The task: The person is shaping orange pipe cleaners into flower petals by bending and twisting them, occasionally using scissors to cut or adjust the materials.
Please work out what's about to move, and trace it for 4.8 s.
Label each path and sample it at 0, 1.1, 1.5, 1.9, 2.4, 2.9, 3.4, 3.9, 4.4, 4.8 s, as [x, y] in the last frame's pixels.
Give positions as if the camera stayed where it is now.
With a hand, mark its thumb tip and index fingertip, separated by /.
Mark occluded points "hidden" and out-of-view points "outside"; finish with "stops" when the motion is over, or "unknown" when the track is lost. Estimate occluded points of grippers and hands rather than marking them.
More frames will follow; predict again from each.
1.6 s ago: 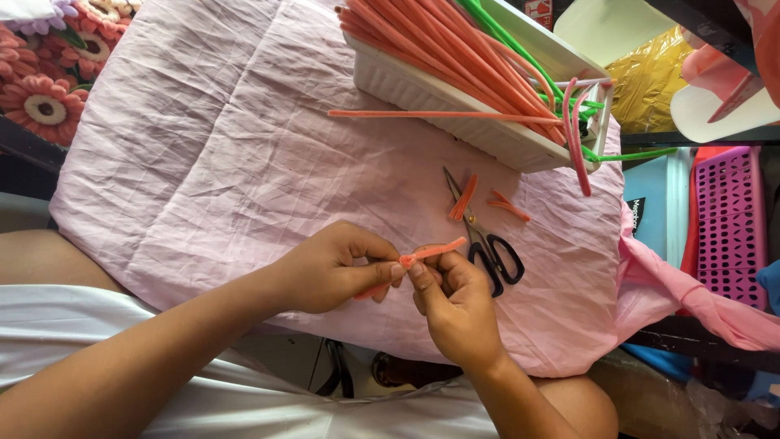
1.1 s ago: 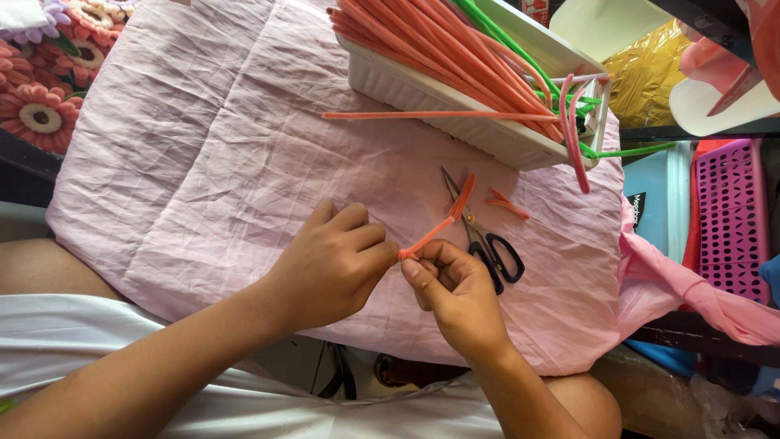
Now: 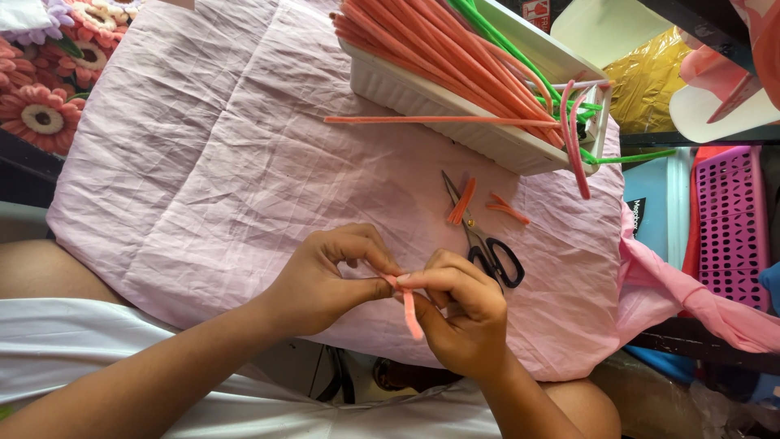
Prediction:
orange pipe cleaner petal: [407, 305] [429, 257] [420, 265] [413, 253] [412, 237] [406, 231] [433, 251] [585, 263] stops
long orange pipe cleaner: [441, 119] [441, 119] [441, 119] [441, 119] [441, 119] [441, 119] [441, 119] [441, 119] [463, 122] [451, 182]
left hand: [402, 287]/[398, 282] [408, 281]/[404, 312] [399, 267]/[373, 304] [394, 268]/[374, 297] [404, 252]/[389, 267] [397, 248]/[381, 269] [413, 259]/[386, 286] [375, 235]/[360, 255] [374, 145]/[354, 149] [350, 232]/[356, 227]
right hand: [405, 287]/[400, 281] [409, 252]/[400, 245] [395, 261]/[379, 250] [479, 205]/[416, 221] [411, 234]/[405, 211] [395, 230]/[381, 223] [421, 237]/[408, 235] [601, 220]/[596, 226] [549, 217]/[554, 215] [487, 238]/[478, 208]

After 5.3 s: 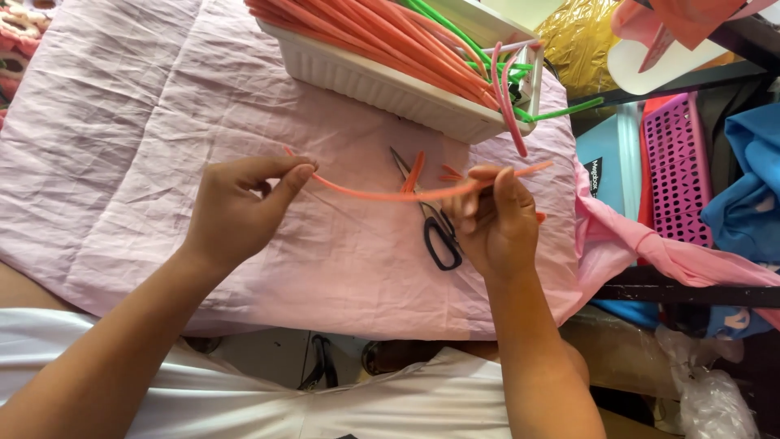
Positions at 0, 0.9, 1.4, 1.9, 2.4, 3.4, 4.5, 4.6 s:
long orange pipe cleaner: [408, 196] [359, 250] [352, 263] [364, 261] [385, 220] [343, 196] [345, 194] [337, 199]
short orange pipe cleaner bundle: [413, 172] [413, 172] [413, 172] [413, 172] [413, 172] [417, 173] [367, 221] [369, 220]
left hand: [308, 170]/[313, 162] [372, 211]/[376, 206] [368, 213]/[370, 215] [374, 216]/[375, 222] [385, 224]/[378, 260] [361, 202]/[364, 212] [368, 213]/[373, 224] [352, 195]/[365, 221]
right hand: [510, 173]/[473, 171] [359, 232]/[367, 263] [370, 210]/[356, 198] [378, 204]/[363, 193] [396, 204]/[380, 205] [418, 178]/[429, 179] [359, 236]/[363, 234] [361, 233]/[366, 234]

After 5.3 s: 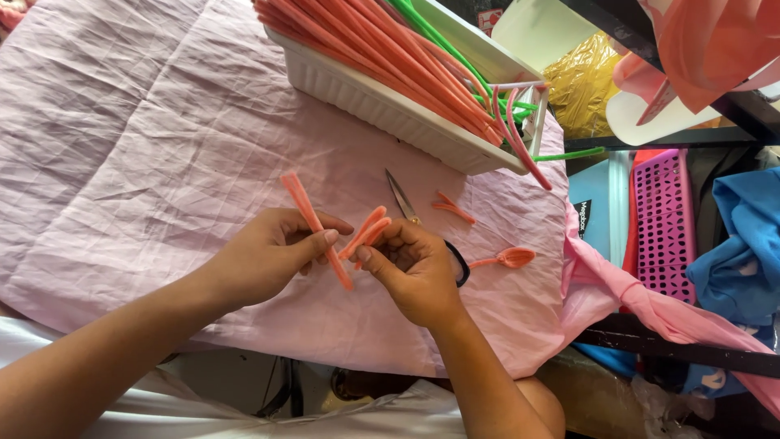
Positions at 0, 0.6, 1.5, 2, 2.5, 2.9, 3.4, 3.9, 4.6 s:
long orange pipe cleaner: [316, 228] [306, 210] [306, 215] [294, 206] [304, 209] [299, 203] [299, 202] [252, 164] [294, 202]
short orange pipe cleaner bundle: [364, 234] [335, 258] [350, 274] [366, 292] [371, 313] [363, 314] [339, 277] [342, 262] [346, 298]
small twisted orange pipe cleaner bundle: [453, 209] [453, 209] [453, 209] [453, 209] [453, 209] [453, 209] [453, 209] [440, 199] [416, 222]
left hand: [333, 238]/[350, 234] [331, 218]/[330, 219] [328, 218]/[331, 225] [311, 207]/[317, 213] [322, 212]/[326, 216] [320, 209]/[328, 217] [317, 206]/[325, 213] [263, 151]/[274, 152] [311, 195]/[310, 202]
right hand: [352, 251]/[357, 247] [341, 268]/[346, 268] [345, 278]/[351, 287] [349, 298]/[331, 292] [358, 266]/[326, 295] [345, 289]/[333, 313] [339, 277]/[353, 301] [422, 221]/[421, 223] [413, 236]/[416, 217]

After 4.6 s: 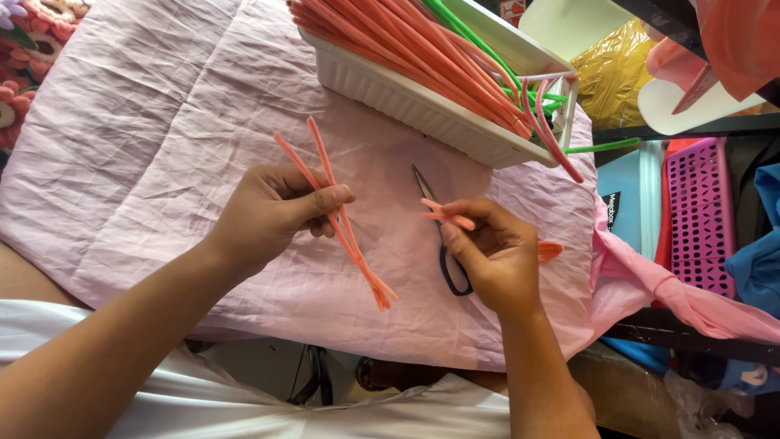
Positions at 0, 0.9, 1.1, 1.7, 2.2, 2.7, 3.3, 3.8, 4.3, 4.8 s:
long orange pipe cleaner: [329, 198] [338, 208] [326, 193] [337, 211] [342, 206] [366, 198] [320, 218] [321, 214] [341, 240] [350, 230]
short orange pipe cleaner bundle: [379, 290] [391, 299] [379, 279] [398, 277] hidden hidden hidden hidden hidden hidden
small twisted orange pipe cleaner bundle: [447, 216] [371, 252] [372, 250] hidden hidden hidden hidden hidden hidden hidden
left hand: [345, 190]/[344, 197] [364, 211]/[366, 222] [344, 190]/[346, 196] [355, 206]/[358, 213] [339, 195]/[344, 202] [338, 206]/[332, 196] [376, 261]/[373, 252] [380, 260]/[385, 256] [367, 295]/[366, 297] [378, 272]/[374, 277]
right hand: [444, 229]/[446, 210] [381, 242]/[371, 246] [386, 250]/[375, 250] [392, 280]/[376, 242] [406, 259]/[414, 272] [428, 246]/[424, 247] [377, 259]/[386, 257] [376, 265]/[375, 272] [381, 303]/[383, 347] [376, 279]/[367, 279]

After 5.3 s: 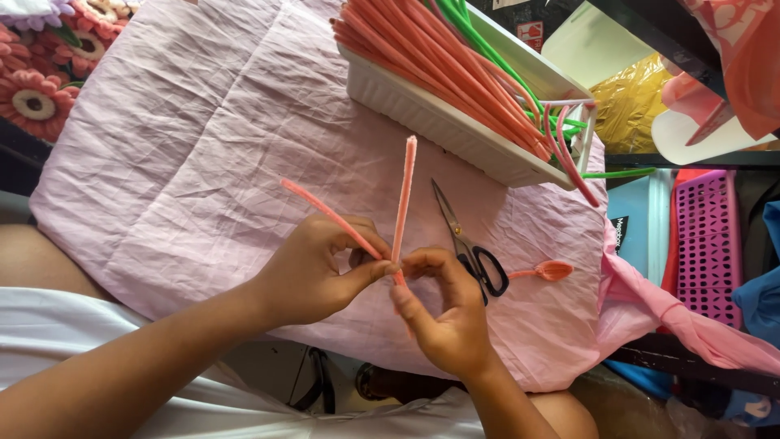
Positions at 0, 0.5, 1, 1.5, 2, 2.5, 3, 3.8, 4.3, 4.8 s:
long orange pipe cleaner: [380, 238] [384, 249] [378, 241] [366, 215] [357, 278] [362, 309] [352, 321] [364, 268] [368, 276] [368, 236]
left hand: [398, 265]/[392, 272] [402, 273]/[395, 291] [399, 271]/[403, 271] [304, 150]/[300, 140] [357, 256]/[350, 266] [364, 291]/[345, 298] [354, 305]/[357, 309] [346, 281]/[328, 304] [351, 283]/[350, 290] [354, 248]/[366, 236]
right hand: [399, 285]/[404, 267] [400, 285]/[387, 290] [400, 273]/[389, 297] [397, 262]/[391, 278] [382, 300]/[384, 319] [368, 317]/[374, 335] [365, 329]/[366, 347] [371, 303]/[380, 330] [370, 295]/[371, 316] [374, 264]/[360, 284]

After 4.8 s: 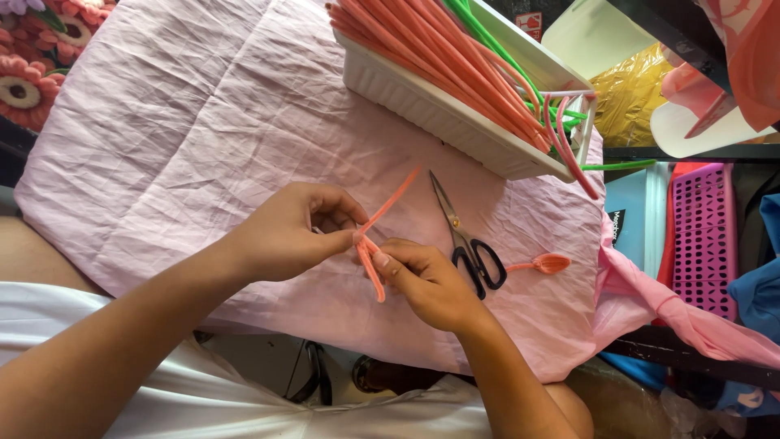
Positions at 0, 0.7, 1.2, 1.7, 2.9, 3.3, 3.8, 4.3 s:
long orange pipe cleaner: [369, 224] [389, 232] [350, 190] [349, 183] [348, 197] [341, 199] [336, 196] [335, 200]
left hand: [355, 236]/[367, 224] [366, 249]/[384, 235] [346, 207]/[346, 180] [339, 210]/[342, 185] [318, 226]/[327, 229] [315, 231]/[328, 230] [310, 262]/[344, 210] [307, 265]/[336, 214]
right hand: [375, 252]/[360, 272] [389, 244]/[378, 244] [384, 232]/[381, 210] [355, 228]/[358, 222] [367, 201]/[363, 199] [355, 221]/[356, 215] [346, 224]/[353, 222] [368, 210]/[354, 198]

